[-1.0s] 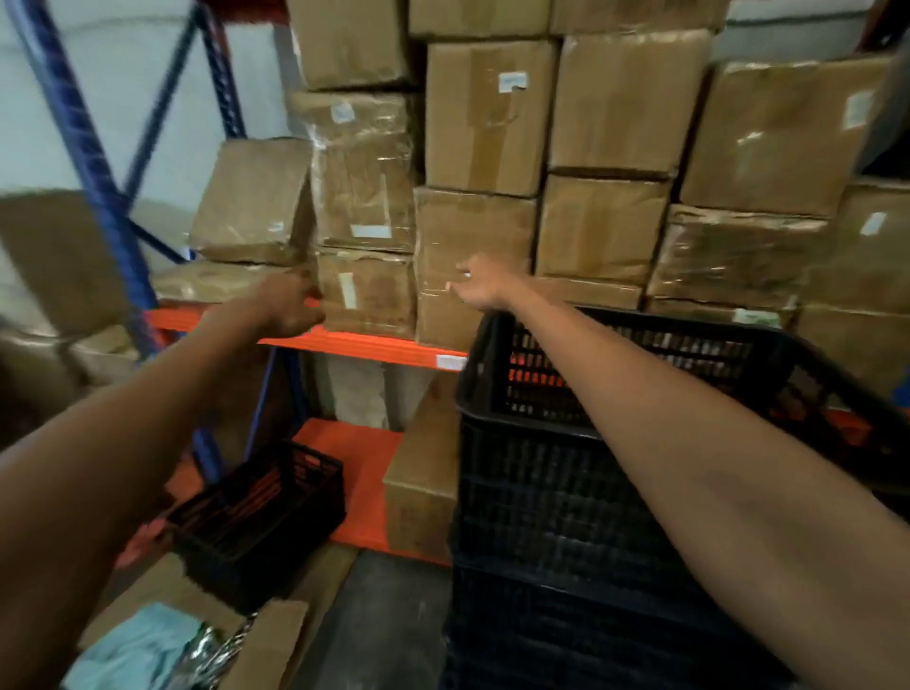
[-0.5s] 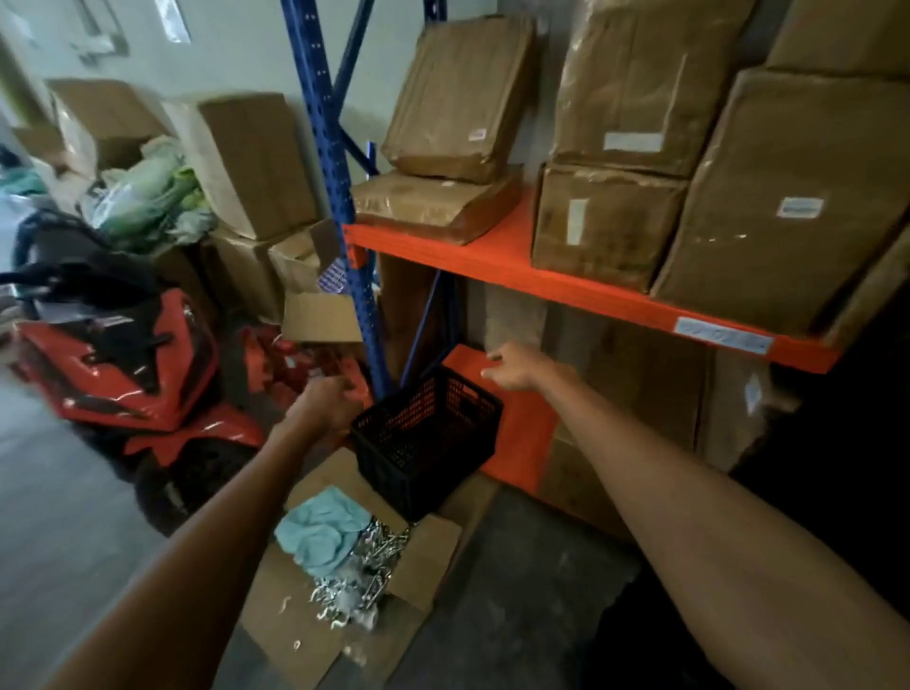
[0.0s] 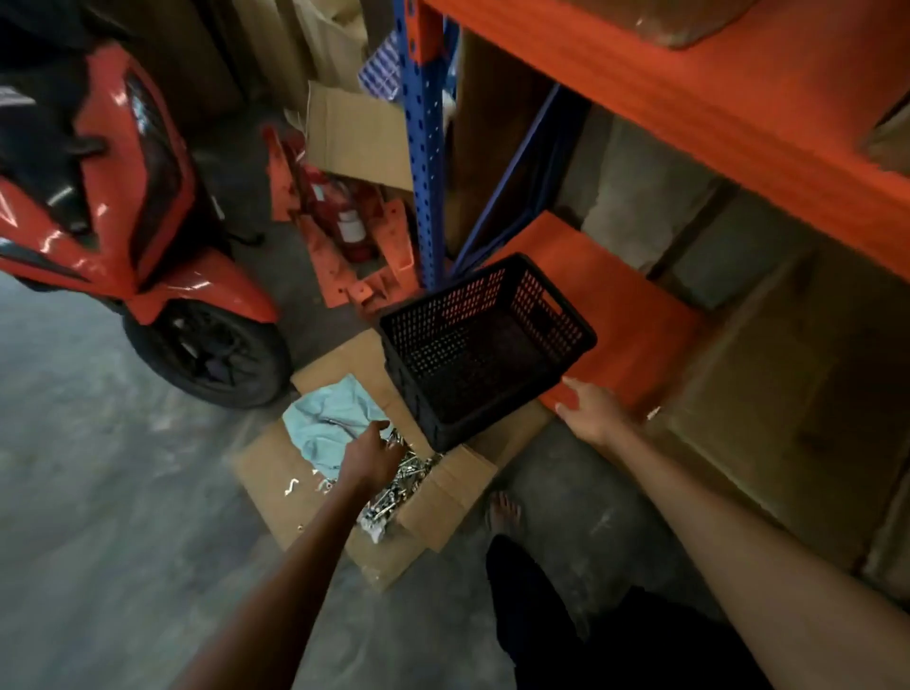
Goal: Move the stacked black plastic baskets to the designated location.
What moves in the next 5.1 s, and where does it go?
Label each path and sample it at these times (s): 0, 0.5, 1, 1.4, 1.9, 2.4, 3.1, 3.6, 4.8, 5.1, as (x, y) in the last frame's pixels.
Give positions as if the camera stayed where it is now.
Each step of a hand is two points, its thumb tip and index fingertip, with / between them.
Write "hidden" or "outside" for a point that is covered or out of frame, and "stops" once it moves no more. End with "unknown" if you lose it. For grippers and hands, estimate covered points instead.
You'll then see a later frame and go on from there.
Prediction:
black perforated plastic basket: (482, 351) (475, 347) (480, 362) (433, 350) (529, 367) hidden hidden hidden hidden hidden
left hand: (403, 448)/(388, 429) (418, 372)/(390, 376) (388, 374)/(380, 369) (288, 274)/(283, 236) outside unknown
right hand: (557, 404)/(565, 379) (543, 314)/(559, 285) (562, 320)/(567, 320) (586, 352)/(607, 325) unknown

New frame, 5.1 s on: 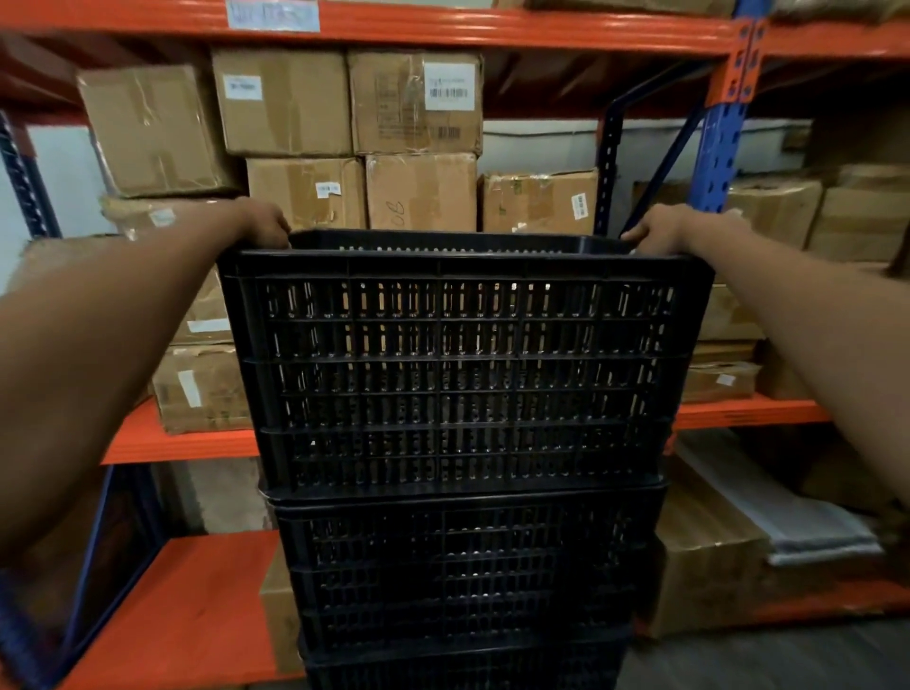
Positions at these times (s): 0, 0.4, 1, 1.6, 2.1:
black perforated plastic basket: (466, 363) (466, 359) (485, 355) (479, 364) (481, 369)
left hand: (291, 243)/(284, 228) (297, 241)/(293, 231) (305, 246)/(301, 235) (287, 256)/(282, 246) (303, 244)/(289, 232)
right hand: (623, 265)/(622, 237) (630, 259)/(621, 234) (635, 250)/(629, 233) (633, 257)/(629, 238) (629, 254)/(634, 224)

